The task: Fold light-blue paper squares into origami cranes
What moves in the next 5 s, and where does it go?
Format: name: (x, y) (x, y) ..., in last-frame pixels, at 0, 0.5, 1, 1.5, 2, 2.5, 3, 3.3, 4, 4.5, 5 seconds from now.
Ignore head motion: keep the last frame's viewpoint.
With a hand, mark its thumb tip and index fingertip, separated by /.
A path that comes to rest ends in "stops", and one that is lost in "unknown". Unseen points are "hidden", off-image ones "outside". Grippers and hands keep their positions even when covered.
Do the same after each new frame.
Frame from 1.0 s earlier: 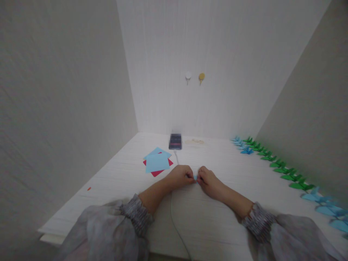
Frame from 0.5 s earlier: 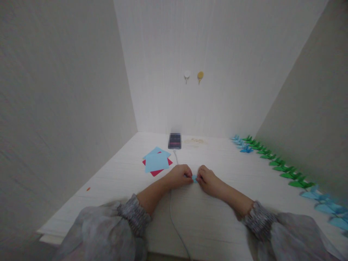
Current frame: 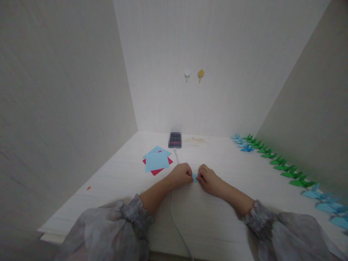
left hand: (190, 178)/(190, 179) (191, 179)/(191, 176) (191, 181)/(193, 174) (196, 180)/(193, 175) (196, 180)/(194, 177) (195, 179)/(194, 178) (192, 180)/(194, 178) (192, 181)/(194, 173) (196, 179)/(195, 175) (194, 177)/(197, 177) (196, 178)/(198, 176)
right hand: (198, 177)/(199, 179) (199, 178)/(199, 179) (201, 179)/(200, 178) (201, 179)/(200, 178) (198, 177)/(198, 175) (201, 181)/(199, 179) (207, 182)/(202, 177) (201, 174)/(199, 173) (202, 176)/(202, 178) (202, 182)/(205, 186) (201, 185)/(199, 187)

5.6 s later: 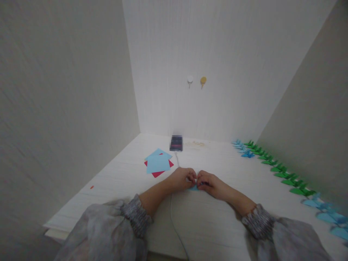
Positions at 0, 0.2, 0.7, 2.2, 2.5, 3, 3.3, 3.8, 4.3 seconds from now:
left hand: (192, 186)/(196, 180) (193, 186)/(197, 180) (197, 190)/(196, 180) (195, 187)/(196, 179) (195, 188)/(196, 179) (192, 191)/(197, 179) (192, 191)/(197, 179) (193, 191)/(197, 179) (196, 192)/(198, 179)

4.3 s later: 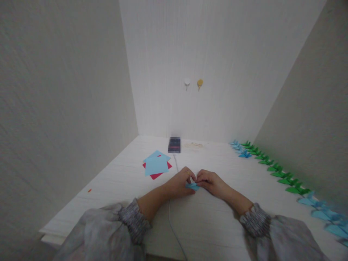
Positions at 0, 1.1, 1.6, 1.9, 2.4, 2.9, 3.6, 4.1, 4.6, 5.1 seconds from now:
light-blue folded origami paper: (193, 186) (195, 176) (192, 177) (192, 178) (193, 181) stops
left hand: (195, 194)/(196, 181) (196, 177)/(191, 163) (195, 177)/(194, 168) (195, 177)/(190, 173) (195, 182)/(191, 173) (190, 182)/(193, 182) (192, 181)/(193, 184) (192, 180)/(195, 180) (190, 179)/(192, 181) (189, 181)/(195, 180)
right hand: (198, 184)/(195, 186) (199, 172)/(201, 184) (198, 182)/(192, 176) (199, 182)/(196, 182) (197, 187)/(193, 185) (196, 186)/(194, 188) (196, 183)/(194, 185) (197, 182)/(196, 185) (197, 180)/(196, 182) (197, 180)/(197, 181)

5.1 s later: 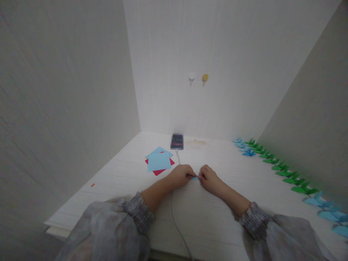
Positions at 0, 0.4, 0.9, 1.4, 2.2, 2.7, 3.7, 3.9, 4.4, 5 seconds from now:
light-blue folded origami paper: (195, 178) (196, 177) (199, 176) (199, 175) (199, 176) (199, 176) (198, 167) (198, 167) (197, 170) (197, 165)
left hand: (192, 177)/(198, 177) (190, 180)/(196, 181) (193, 179)/(193, 182) (193, 180)/(193, 183) (190, 182)/(192, 185) (198, 178)/(196, 174) (197, 166)/(199, 168) (198, 167)/(199, 169) (197, 170)/(197, 174) (198, 170)/(200, 171)
right hand: (200, 176)/(200, 178) (200, 176)/(200, 178) (203, 177)/(202, 174) (198, 175)/(200, 174) (206, 179)/(201, 173) (201, 179)/(201, 178) (201, 167)/(201, 167) (201, 167)/(201, 168) (200, 169)/(200, 171) (201, 170)/(200, 171)

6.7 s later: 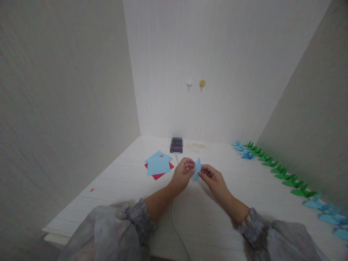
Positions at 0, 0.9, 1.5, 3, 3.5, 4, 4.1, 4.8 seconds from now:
left hand: (197, 169)/(194, 164) (199, 171)/(199, 168) (196, 168)/(197, 166) (200, 173)/(198, 170) (199, 171)/(196, 165) (199, 171)/(196, 164) (199, 172)/(196, 165) (199, 174)/(198, 172)

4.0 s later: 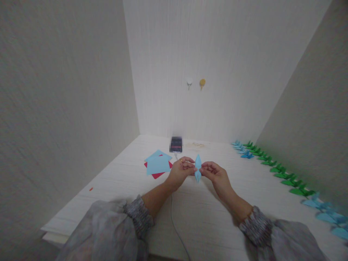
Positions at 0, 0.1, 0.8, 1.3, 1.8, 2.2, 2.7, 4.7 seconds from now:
left hand: (198, 170)/(194, 163) (198, 170)/(195, 163) (198, 172)/(197, 170) (198, 175)/(197, 172) (200, 177)/(198, 168) (200, 174)/(199, 167) (198, 170)/(190, 161) (204, 182)/(196, 168)
right hand: (202, 170)/(202, 166) (201, 170)/(201, 167) (202, 173)/(202, 170) (203, 175)/(202, 176) (202, 174)/(200, 173) (202, 172)/(202, 173) (200, 170)/(199, 170) (200, 170)/(200, 175)

